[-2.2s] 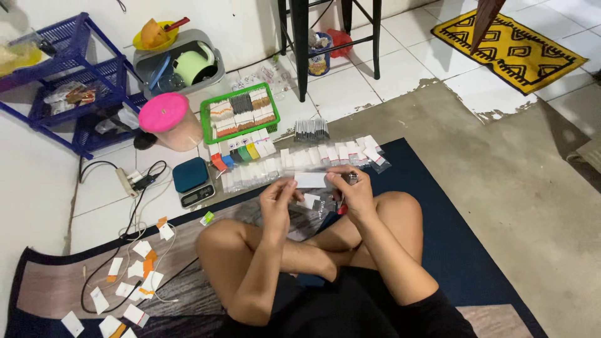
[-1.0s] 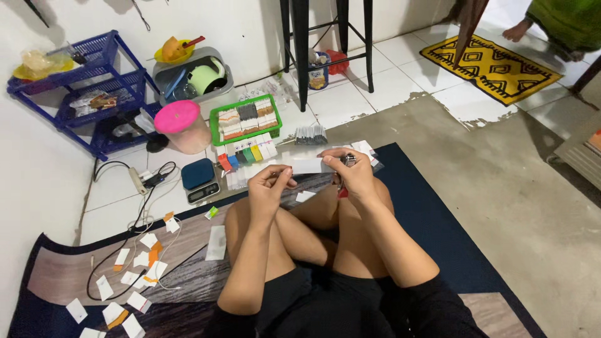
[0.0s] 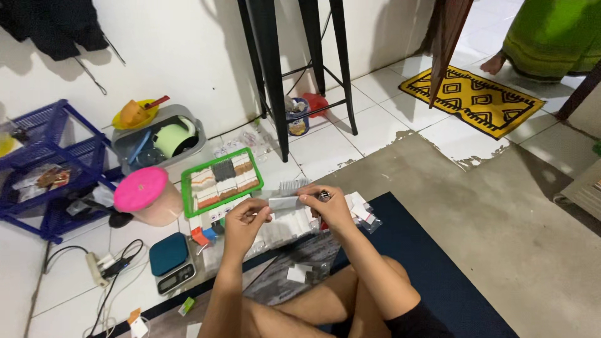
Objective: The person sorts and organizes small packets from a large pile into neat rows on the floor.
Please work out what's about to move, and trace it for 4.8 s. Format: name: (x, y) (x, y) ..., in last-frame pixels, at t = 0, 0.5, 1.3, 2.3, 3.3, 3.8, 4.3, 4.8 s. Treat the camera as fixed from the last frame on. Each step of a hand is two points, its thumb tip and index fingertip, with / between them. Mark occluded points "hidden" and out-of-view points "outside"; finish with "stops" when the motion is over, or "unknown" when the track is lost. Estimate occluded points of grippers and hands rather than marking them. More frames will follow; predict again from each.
white packet in clear plastic sleeve: (284, 202) (284, 209) (287, 222) (286, 222) (283, 216) (280, 215) (279, 216) (282, 221)
small red and metal stapler: (324, 207) (311, 212) (312, 222) (311, 220) (309, 228) (306, 231) (306, 236) (305, 240)
left hand: (269, 208)/(268, 204) (272, 212)/(273, 213) (280, 220)/(279, 219) (277, 228)/(277, 222) (281, 216)/(282, 227) (255, 212)/(261, 211) (281, 215)/(284, 225) (271, 215)/(273, 220)
right hand: (298, 197)/(299, 191) (292, 200)/(292, 198) (293, 215)/(291, 213) (294, 220)/(294, 216) (291, 221)/(295, 224) (287, 223)/(295, 226) (289, 227)/(291, 230) (289, 229)/(291, 231)

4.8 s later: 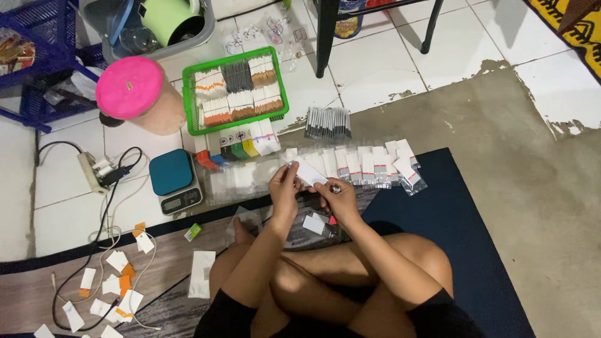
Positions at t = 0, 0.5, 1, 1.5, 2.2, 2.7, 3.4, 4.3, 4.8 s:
white packet in clear plastic sleeve: (309, 173) (305, 171) (316, 190) (324, 201) (323, 198) (325, 190) (329, 190) (339, 197) (339, 198)
small red and metal stapler: (334, 203) (334, 203) (353, 198) (350, 188) (346, 190) (351, 187) (354, 189) (364, 191) (365, 190)
left hand: (297, 163)/(298, 168) (290, 161)/(289, 165) (313, 177)/(310, 173) (323, 185)/(323, 182) (320, 179)/(317, 178) (329, 184)/(326, 181) (332, 185)/(332, 184) (346, 195)/(345, 194) (348, 195)/(346, 195)
right hand: (317, 185)/(318, 188) (314, 188)/(316, 180) (341, 167)/(337, 175) (327, 183)/(328, 175) (326, 185)/(331, 176) (332, 178)/(339, 172) (341, 169)/(339, 167) (380, 171)/(375, 184) (381, 169)/(378, 184)

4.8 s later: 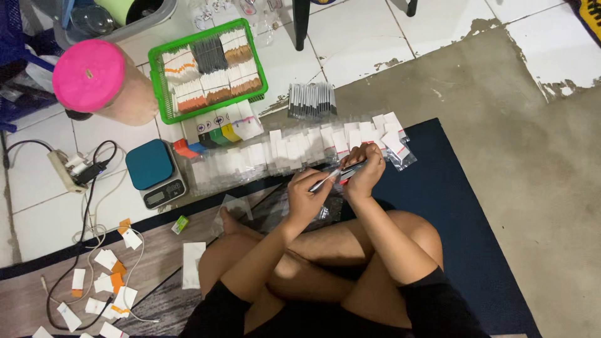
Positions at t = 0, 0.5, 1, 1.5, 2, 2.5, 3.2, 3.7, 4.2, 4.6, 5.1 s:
white packet in clear plastic sleeve: (324, 180) (328, 180) (301, 165) (345, 99) (332, 96) hidden hidden hidden hidden hidden hidden
small red and metal stapler: (351, 170) (351, 163) (322, 180) (355, 106) (340, 101) (397, 154) (342, 179) (302, 198) (327, 184) (331, 176) (338, 172)
white packet in clear plastic sleeve: (321, 213) (321, 213) (321, 213) (321, 213) (321, 213) (321, 213) (238, 241) (240, 241) (248, 220) (264, 182) (276, 175)
left hand: (333, 176)/(331, 176) (331, 174)/(331, 173) (296, 157)/(299, 156) (303, 153)/(304, 149) (298, 152)/(302, 147) (290, 151)/(296, 146) (276, 151)/(281, 145) (268, 149)/(273, 143) (299, 169)/(292, 153) (286, 152)/(286, 150) (287, 152)/(289, 153)
right hand: (366, 147)/(364, 162) (371, 136)/(363, 152) (300, 176)/(307, 170) (350, 109)/(353, 103) (335, 99)/(337, 95) (387, 160)/(395, 143) (296, 212)/(308, 214) (301, 211)/(305, 204) (312, 183)/(307, 177) (310, 163)/(310, 159) (317, 156)/(319, 154)

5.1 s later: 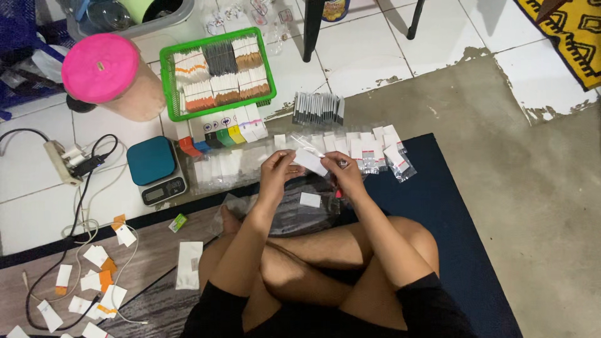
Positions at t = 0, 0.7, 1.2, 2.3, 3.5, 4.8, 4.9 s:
left hand: (294, 153)/(296, 155) (297, 159)/(296, 165) (297, 159)/(297, 163) (300, 162)/(305, 163) (290, 151)/(288, 149) (291, 154)/(289, 151) (296, 158)/(295, 155)
right hand: (322, 159)/(324, 158) (310, 179)/(319, 147) (312, 175)/(321, 148) (327, 157)/(328, 154) (339, 161)/(342, 167) (336, 151)/(336, 165) (345, 147)/(346, 166)

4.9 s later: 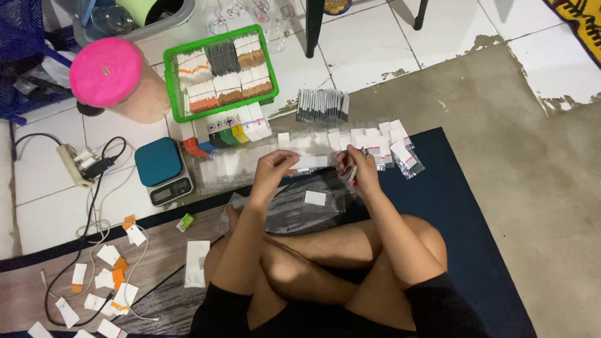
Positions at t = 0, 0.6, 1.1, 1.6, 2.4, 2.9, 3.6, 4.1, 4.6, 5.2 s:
small red and metal stapler: (353, 169) (349, 165) (356, 161) (350, 170) (353, 170) (347, 172) (334, 174) (334, 176) (331, 176) (342, 170)
white packet in clear plastic sleeve: (312, 161) (317, 167) (322, 165) (319, 169) (317, 183) (317, 180) (303, 160) (304, 158) (300, 158) (318, 185)
left hand: (298, 156)/(297, 154) (310, 162)/(308, 158) (307, 165)/(306, 163) (305, 166)/(306, 165) (305, 180)/(308, 176) (308, 181)/(309, 175) (319, 163)/(317, 167) (294, 154)/(294, 155) (288, 151)/(288, 148) (316, 169)/(316, 163)
right hand: (347, 144)/(349, 164) (326, 163)/(326, 158) (335, 157)/(336, 156) (330, 160)/(332, 160) (334, 178)/(326, 172) (324, 179)/(322, 171) (313, 171)/(314, 175) (313, 171)/(312, 172) (311, 173)/(313, 164) (322, 168)/(321, 162)

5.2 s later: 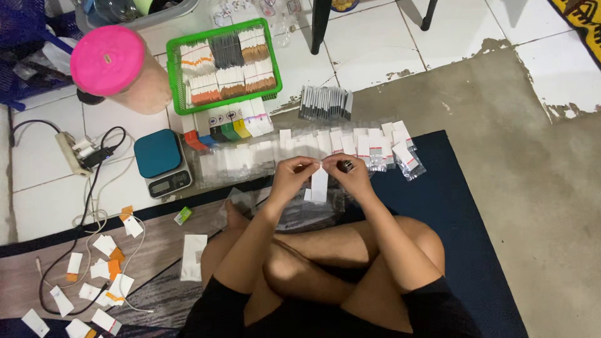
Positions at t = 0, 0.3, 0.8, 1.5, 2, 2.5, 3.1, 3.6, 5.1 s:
small red and metal stapler: (345, 168) (345, 170) (346, 167) (346, 169) (350, 167) (364, 174) (360, 177) (363, 165) (349, 101)
white packet in clear plastic sleeve: (319, 182) (319, 184) (319, 178) (317, 173) (324, 175) (333, 181) (338, 184) (330, 180) (343, 103)
left hand: (318, 167)/(319, 161) (318, 167)/(320, 166) (312, 158)/(313, 156) (320, 164)/(320, 164) (328, 171)/(327, 171) (340, 176)/(338, 175) (343, 180)/(344, 180) (327, 178)/(334, 177) (310, 154)/(314, 146)
right hand: (324, 166)/(324, 160) (326, 169)/(325, 165) (327, 162)/(332, 157) (326, 161)/(330, 152) (329, 159)/(330, 158) (386, 154)/(376, 167) (379, 154)/(372, 170) (378, 143)/(371, 153) (342, 100)/(348, 98)

